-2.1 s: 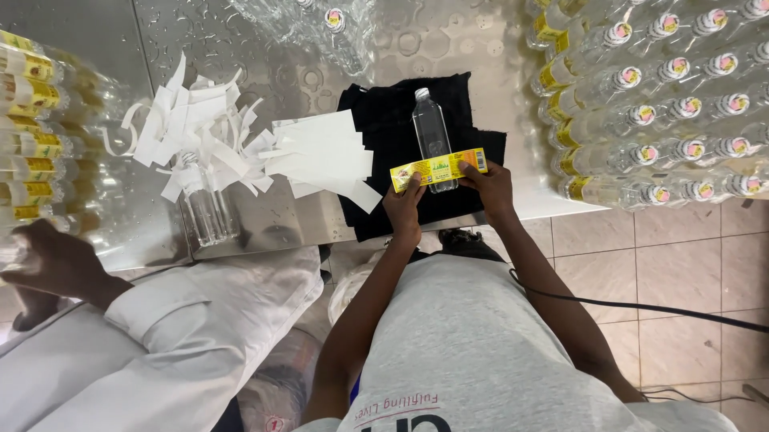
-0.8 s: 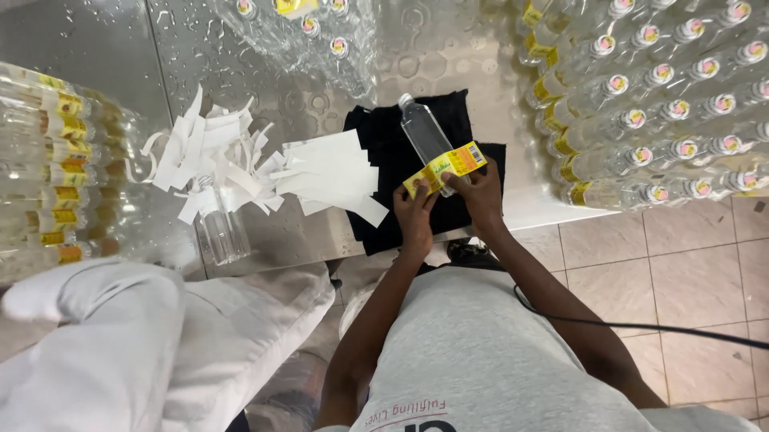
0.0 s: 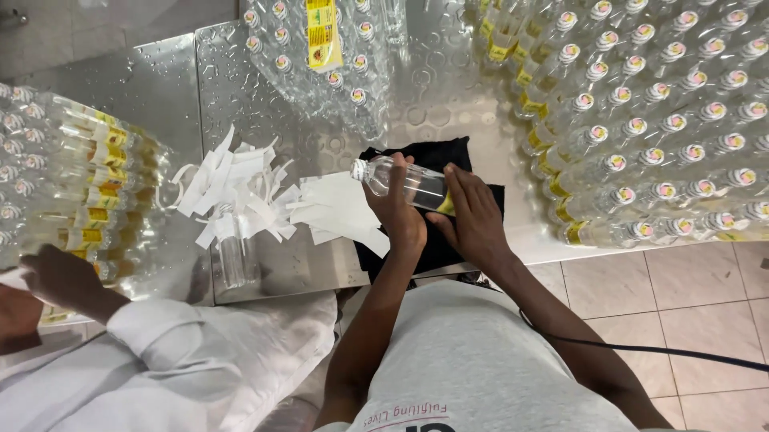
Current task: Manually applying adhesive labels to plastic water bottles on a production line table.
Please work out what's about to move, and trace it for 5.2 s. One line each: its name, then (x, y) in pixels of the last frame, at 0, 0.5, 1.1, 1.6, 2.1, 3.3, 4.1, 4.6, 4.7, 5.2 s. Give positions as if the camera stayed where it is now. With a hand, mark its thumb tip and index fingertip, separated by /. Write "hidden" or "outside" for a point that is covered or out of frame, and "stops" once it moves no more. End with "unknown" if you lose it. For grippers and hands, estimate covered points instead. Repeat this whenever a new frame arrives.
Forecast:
clear plastic water bottle: (416, 186) (426, 181) (522, 143) (483, 240) (466, 228) (503, 59) hidden hidden hidden hidden
yellow adhesive label: (451, 200) (458, 205) (460, 159) (465, 183) (471, 168) hidden hidden hidden hidden hidden
clear plastic water bottle: hidden hidden hidden hidden hidden hidden outside (425, 32) (452, 59) (445, 203)
yellow adhesive label: hidden hidden hidden hidden hidden hidden (321, 10) (321, 12) (322, 22) (368, 90)
left hand: (401, 155)/(382, 157) (428, 148)/(398, 132) (482, 198)/(464, 160) (483, 214)/(461, 183) (474, 193)/(456, 181) (405, 191)/(363, 159) (326, 74)/(319, 48) (306, 67)/(306, 54) (295, 64)/(294, 53) (335, 126)/(317, 110)
right hand: (425, 213)/(447, 168) (468, 207)/(473, 168) (498, 152)/(522, 126) (481, 274)/(477, 223) (448, 259)/(452, 250) (483, 69)/(510, 28) (394, 22)/outside (411, 39)/(440, 4) (429, 71)/(463, 34) (424, 185)/(445, 168)

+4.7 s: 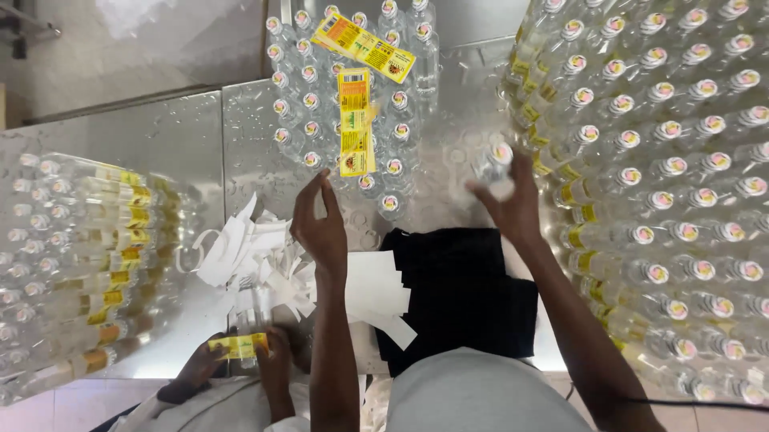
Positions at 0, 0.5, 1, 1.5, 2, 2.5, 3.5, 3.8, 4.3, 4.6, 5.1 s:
clear plastic water bottle: (494, 168) (473, 294) stops
yellow adhesive label: (357, 138) (403, 224) (476, 327) (486, 333) (476, 349) (485, 333) (439, 314) (515, 316) (456, 324) (466, 328) (481, 326)
white label backing strip: hidden hidden hidden hidden (450, 336) (456, 349) (348, 288) (351, 290) hidden hidden hidden
left hand: (325, 181)/(325, 173) (367, 264)/(348, 245) (461, 342)/(442, 317) (464, 350)/(441, 327) (441, 337)/(418, 317) (432, 353)/(423, 332) (300, 293)/(307, 286) (313, 286)/(288, 284) (458, 339)/(443, 314) (446, 329)/(439, 317) (466, 328)/(457, 319)
right hand: (468, 185)/(509, 147) (453, 283)/(475, 259) (466, 350)/(476, 332) (503, 321)/(503, 319) (538, 345)/(539, 326) (521, 335)/(515, 330) (493, 325)/(487, 318) (537, 326)/(530, 322) (497, 349)/(483, 331) (487, 357)/(477, 341) (496, 326)/(500, 322)

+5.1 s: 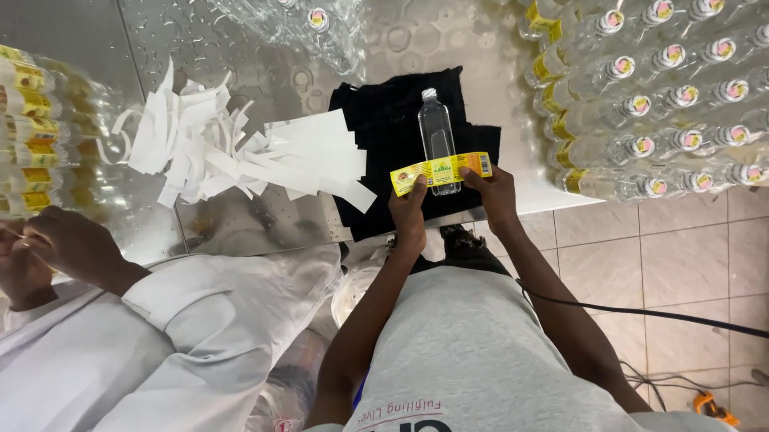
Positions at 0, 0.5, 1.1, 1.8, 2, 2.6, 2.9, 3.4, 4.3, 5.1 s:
clear plastic water bottle: (439, 143) (439, 143) (434, 143) (393, 136) (409, 139) (449, 136) (513, 99) (483, 132) outside hidden
yellow adhesive label: (441, 172) (441, 175) (436, 169) (437, 143) (446, 160) (447, 200) (445, 121) (434, 162) hidden hidden
left hand: (426, 177)/(418, 174) (426, 179)/(416, 175) (427, 173)/(415, 169) (380, 105)/(346, 104) (411, 109)/(372, 101) (491, 159)/(447, 94) (446, 166)/(430, 136) (460, 182)/(432, 127) (369, 111)/(357, 95) (286, 0)/outside
right hand: (455, 167)/(461, 168) (454, 169)/(460, 171) (440, 166)/(465, 162) (446, 173)/(469, 141) (425, 178)/(446, 134) (439, 179)/(468, 104) (483, 126)/(540, 81) (464, 166)/(491, 103) (506, 15)/outside outside

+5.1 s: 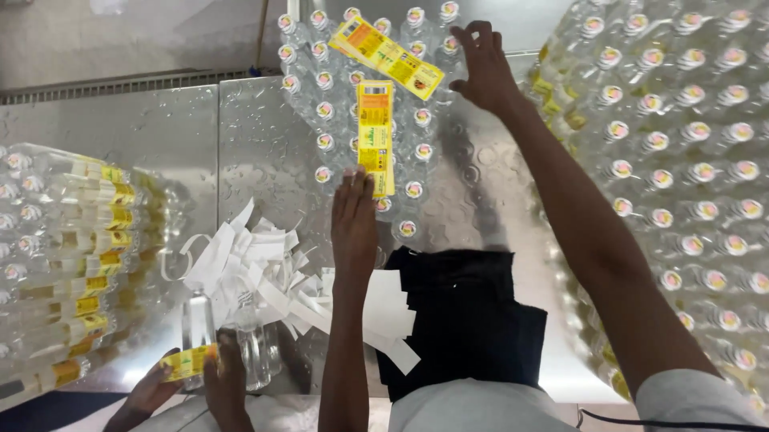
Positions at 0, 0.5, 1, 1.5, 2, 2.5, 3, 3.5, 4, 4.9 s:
clear plastic water bottle: (447, 70) (502, 130) (484, 327) (489, 334) stops
yellow adhesive label: (375, 134) (376, 157) (411, 309) (393, 385) (416, 368) (493, 384) (512, 409) (529, 419) (449, 399) (504, 423)
stack of yellow labels: (386, 58) (386, 58) (386, 58) (381, 48) (485, 68) outside outside stops
left hand: (376, 203)/(370, 178) (343, 216)/(347, 201) (368, 345)/(361, 325) (359, 421)/(355, 404) (378, 399)/(372, 380) (444, 387)/(434, 365) (496, 418)/(490, 393) (508, 427)/(508, 403) (440, 392)/(420, 367) (491, 427)/(497, 396)
right hand: (449, 87)/(453, 30) (481, 138)/(525, 109) (459, 309)/(479, 281) (419, 94)/(415, 49) (505, 96)/(502, 80) outside (499, 425)/(510, 410) (535, 405)/(534, 391) (550, 424)/(544, 398) (491, 420)/(490, 410)

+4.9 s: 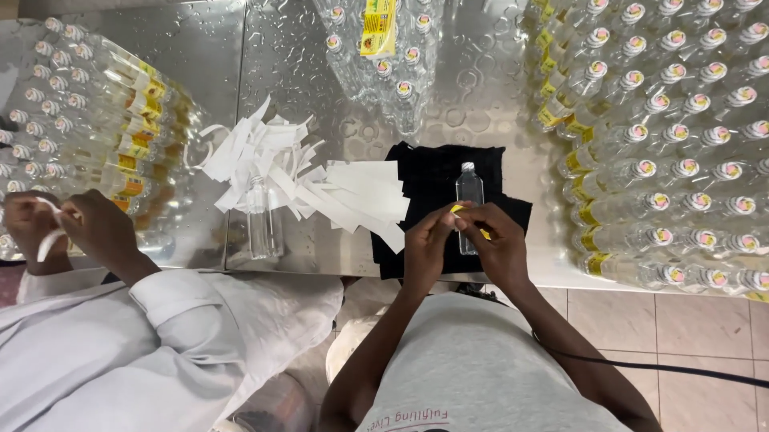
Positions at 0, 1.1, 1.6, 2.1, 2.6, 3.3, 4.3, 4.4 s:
clear plastic water bottle: (470, 208) (470, 208) (470, 208) (470, 208) (470, 208) (470, 187) (448, 194) (456, 200)
yellow adhesive label: (469, 218) (489, 204) (475, 224) (471, 235) (471, 237) (481, 217) (483, 223) (485, 233)
left hand: (455, 213)/(464, 198) (471, 232)/(460, 207) (457, 229)/(452, 225) (459, 238)/(450, 236) (458, 239)/(451, 239) (453, 224)/(440, 216) (460, 173)/(438, 162) (470, 176)/(451, 160)
right hand: (457, 221)/(458, 215) (485, 222)/(484, 208) (492, 224)/(492, 228) (486, 234)/(491, 237) (483, 235)/(488, 238) (481, 226)/(496, 213) (477, 213)/(471, 188) (499, 222)/(481, 214)

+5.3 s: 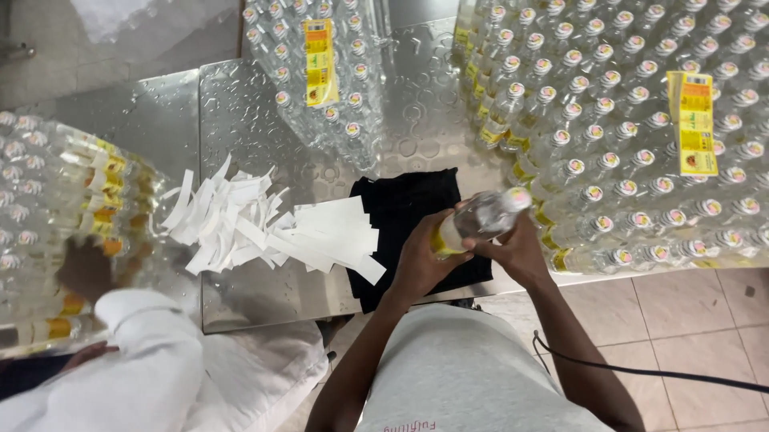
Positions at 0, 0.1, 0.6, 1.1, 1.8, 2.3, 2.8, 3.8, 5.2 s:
clear plastic water bottle: (481, 221) (464, 228) (498, 146) (523, 133) hidden hidden hidden hidden hidden
yellow adhesive label: (447, 236) (439, 241) (486, 164) hidden hidden hidden hidden hidden hidden
clear plastic water bottle: hidden hidden outside outside outside (435, 54) (442, 232) (450, 232) (450, 232)
yellow adhesive label: hidden hidden (320, 61) (320, 61) (320, 61) (319, 63) (416, 160) (442, 204) (462, 199)
left hand: (473, 258)/(451, 211) (470, 259)/(448, 212) (440, 236)/(416, 195) (420, 227)/(405, 204) (320, 126)/(313, 110) (313, 108)/(314, 99) (359, 157)/(353, 143) (433, 208)/(423, 189) (435, 209)/(430, 195)
right hand: (454, 243)/(472, 194) (456, 249)/(466, 189) (490, 159)/(492, 129) (517, 141)/(520, 116) (375, 18)/outside (414, 69)/(443, 38) (415, 210)/(431, 198) (436, 214)/(439, 191) (495, 192)/(490, 196)

